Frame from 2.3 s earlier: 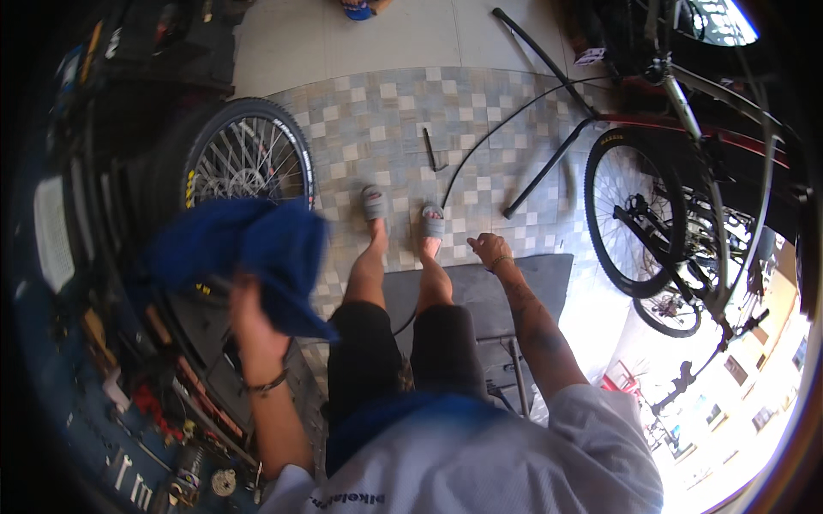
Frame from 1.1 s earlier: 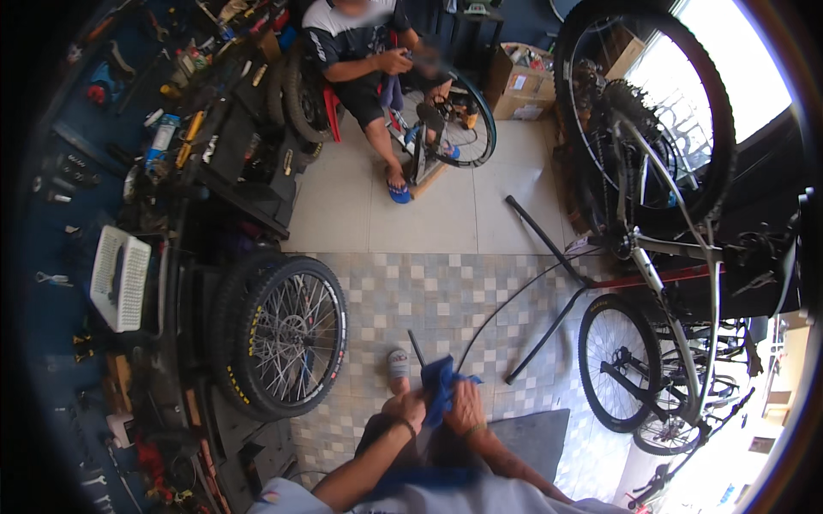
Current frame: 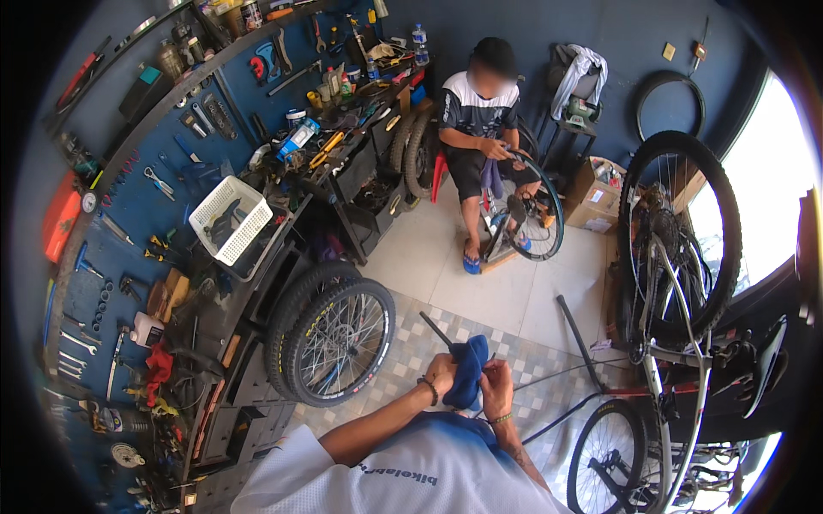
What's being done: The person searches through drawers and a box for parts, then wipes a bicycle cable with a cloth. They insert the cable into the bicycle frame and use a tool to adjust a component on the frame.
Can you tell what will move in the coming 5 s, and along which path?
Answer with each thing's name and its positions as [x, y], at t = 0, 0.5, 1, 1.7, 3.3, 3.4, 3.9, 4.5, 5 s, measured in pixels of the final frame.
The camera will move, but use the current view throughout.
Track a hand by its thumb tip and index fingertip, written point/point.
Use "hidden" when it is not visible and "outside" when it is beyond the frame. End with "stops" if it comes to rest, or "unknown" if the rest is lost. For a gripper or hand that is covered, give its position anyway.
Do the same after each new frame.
blue cloth: [468, 369] [476, 358] [467, 341] [459, 296] [452, 312] [452, 311] [455, 305] [461, 304] [433, 332]
black thru-axle with lever: [447, 342] [455, 339] [464, 325] [484, 347] [485, 351] [486, 347] [491, 342] [492, 353] [451, 366]
left hand: [471, 366]/[470, 369] [482, 353]/[490, 341] [468, 333]/[474, 328] [456, 292]/[464, 287] [455, 305]/[457, 300] [455, 304]/[457, 297] [446, 294]/[453, 292] [465, 306]/[468, 296] [400, 321]/[419, 320]
right hand: [478, 374]/[486, 365] [489, 363]/[497, 354] [482, 370]/[499, 348] [509, 379]/[502, 371] [495, 382]/[507, 369] [499, 385]/[498, 374] [509, 379]/[515, 365] [509, 386]/[512, 376] [466, 389]/[472, 376]

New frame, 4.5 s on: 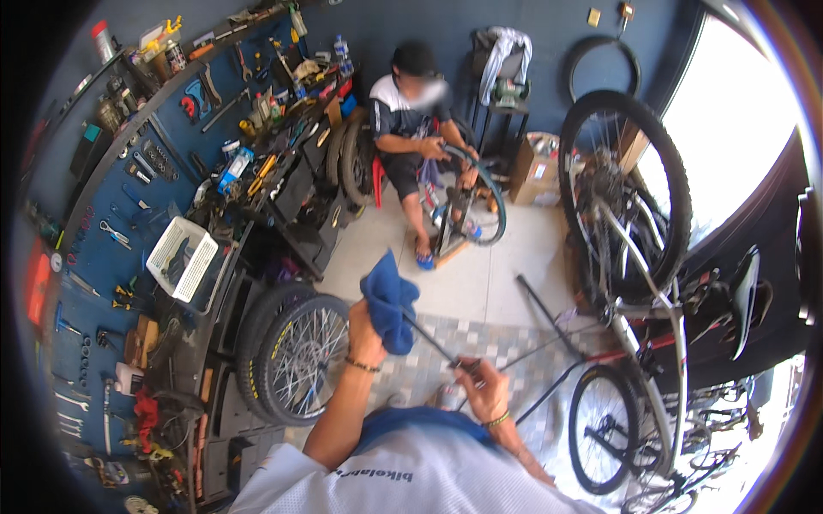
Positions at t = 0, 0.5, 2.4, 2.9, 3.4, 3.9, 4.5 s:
blue cloth: [390, 301] [377, 333] outside outside outside outside outside
black thru-axle with lever: [432, 343] [396, 363] outside outside outside outside outside
left hand: [393, 302]/[396, 292] [340, 327]/[359, 323] outside outside outside outside outside
right hand: [459, 373]/[461, 363] [416, 382]/[420, 369] outside outside outside outside outside

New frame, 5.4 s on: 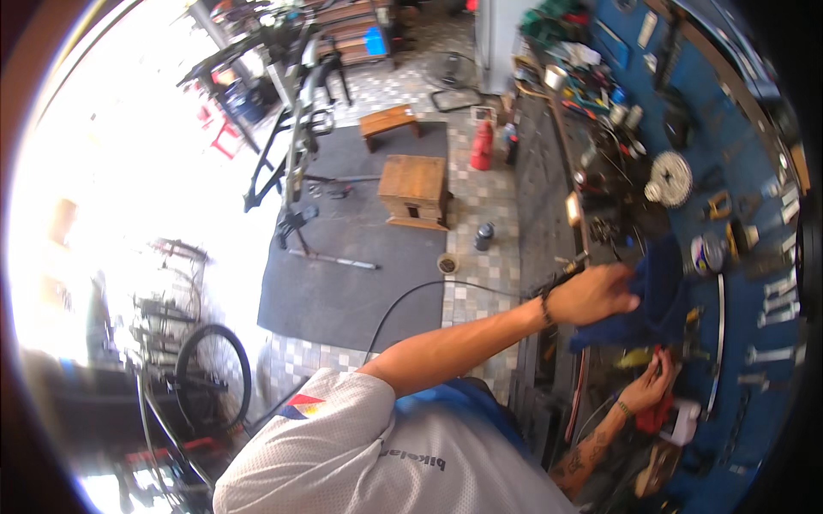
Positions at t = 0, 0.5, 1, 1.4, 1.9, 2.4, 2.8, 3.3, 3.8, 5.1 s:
blue cloth: [647, 302] [608, 309] stops
left hand: [629, 304]/[626, 278] [340, 386]/[337, 386] [364, 390]/[360, 396] [354, 340]/[354, 341] [324, 346]/[327, 347] [328, 343]/[331, 344] [329, 344]/[333, 345] [330, 344]/[332, 344] [326, 343]/[328, 346] [273, 255]/[277, 257]
right hand: [659, 357]/[664, 353] [597, 354]/[601, 336] [533, 269]/[534, 257] [430, 302]/[432, 290] [419, 294]/[428, 282] [407, 293]/[416, 281] [430, 321]/[441, 316] [471, 343]/[476, 348] [456, 325]/[462, 325] [291, 191]/[294, 193]

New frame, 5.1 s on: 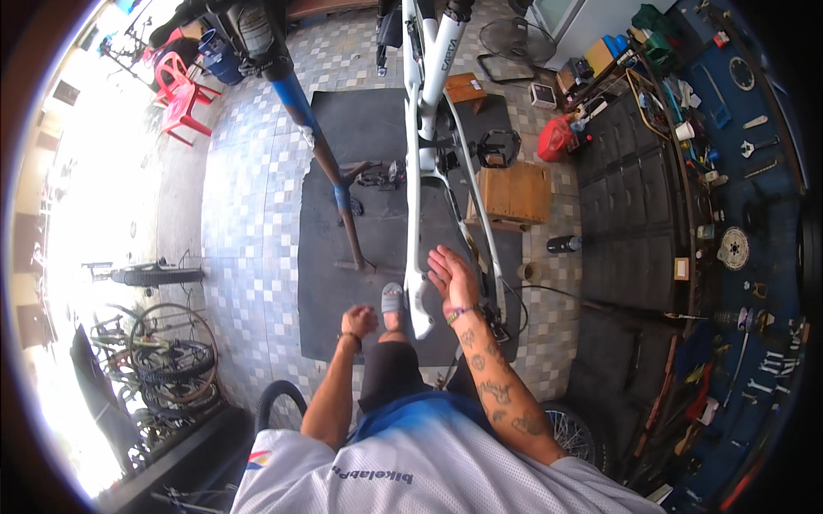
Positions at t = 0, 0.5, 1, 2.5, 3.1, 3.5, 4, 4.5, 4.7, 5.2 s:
brake cable with caliper: hidden hidden [428, 252] [498, 486] [533, 490] [501, 502] [544, 479] [628, 422] [671, 377] [709, 335]
left hand: [368, 307]/[372, 307] [303, 362]/[307, 362] [365, 255]/[371, 254] [453, 201]/[460, 210] [524, 312]/[533, 313] [440, 258]/[453, 259] [575, 435]/[578, 426] [642, 388]/[646, 383] [684, 368]/[687, 360] [708, 322]/[717, 317]
right hand: [448, 252]/[439, 246] [421, 222]/[421, 219] [429, 273]/[427, 276] outside outside outside [542, 509]/[535, 509] [639, 413]/[640, 406] [680, 369]/[682, 364] [713, 325]/[711, 321]

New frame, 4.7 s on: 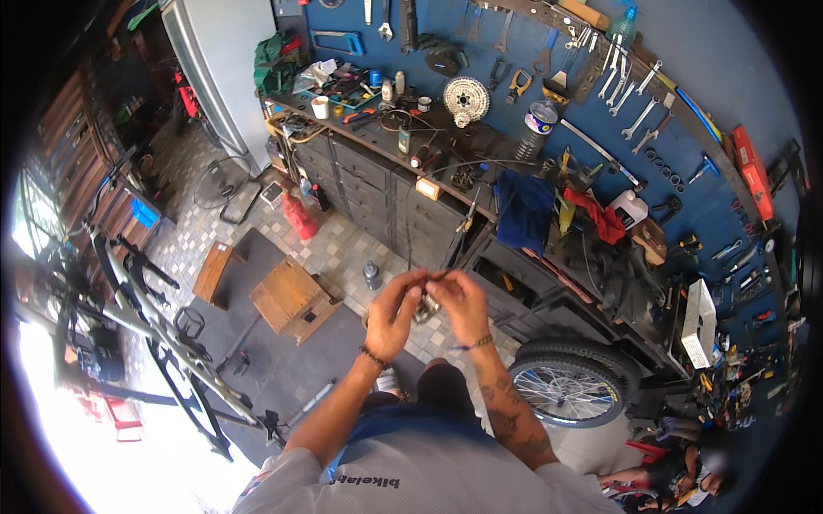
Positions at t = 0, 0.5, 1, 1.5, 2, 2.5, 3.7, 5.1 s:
brake cable with caliper: [424, 308] [491, 187] [516, 206] [526, 201] hidden hidden hidden hidden
air blow gun with black hose: [468, 218] [468, 218] [468, 218] [468, 218] [462, 225] [473, 218] [410, 278] [171, 402]
left hand: [416, 290]/[421, 274] [467, 187]/[471, 170] [485, 199]/[486, 199] [473, 200]/[477, 199] [403, 245]/[406, 241] [372, 381]/[374, 374] [413, 290]/[411, 292] [168, 399]/[174, 413]
right hand: [432, 287]/[433, 279] [488, 175]/[484, 175] [510, 199]/[507, 195] [517, 196]/[528, 187] [482, 205]/[480, 208] [493, 186]/[491, 191] [418, 216]/[405, 231] [441, 282]/[448, 282]

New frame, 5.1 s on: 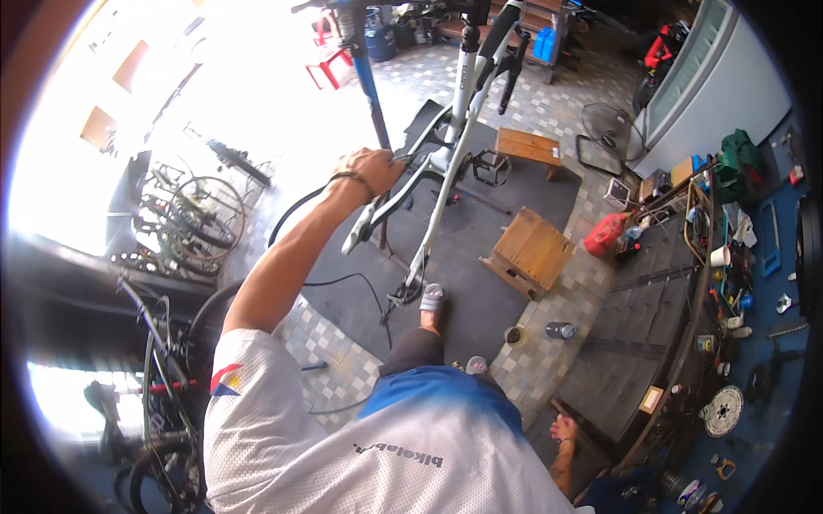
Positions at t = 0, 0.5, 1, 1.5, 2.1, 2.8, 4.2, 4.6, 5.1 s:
air blow gun with black hose: [392, 161] [428, 96] [402, 109] [431, 106] [450, 104] [394, 126] [421, 121] stops
left hand: [397, 163]/[382, 169] [427, 116]/[422, 115] [410, 105]/[390, 121] [437, 123]/[432, 121] [444, 122]/[445, 118] [399, 122]/[381, 131] [420, 123]/[415, 131] stops
right hand: [559, 413]/[558, 416] [489, 417]/[488, 419] [510, 423]/[510, 425] [497, 424]/[497, 427] [486, 429]/[485, 431] [495, 423]/[494, 426] [509, 411]/[509, 413] [493, 423]/[492, 426] [500, 418]/[498, 421]

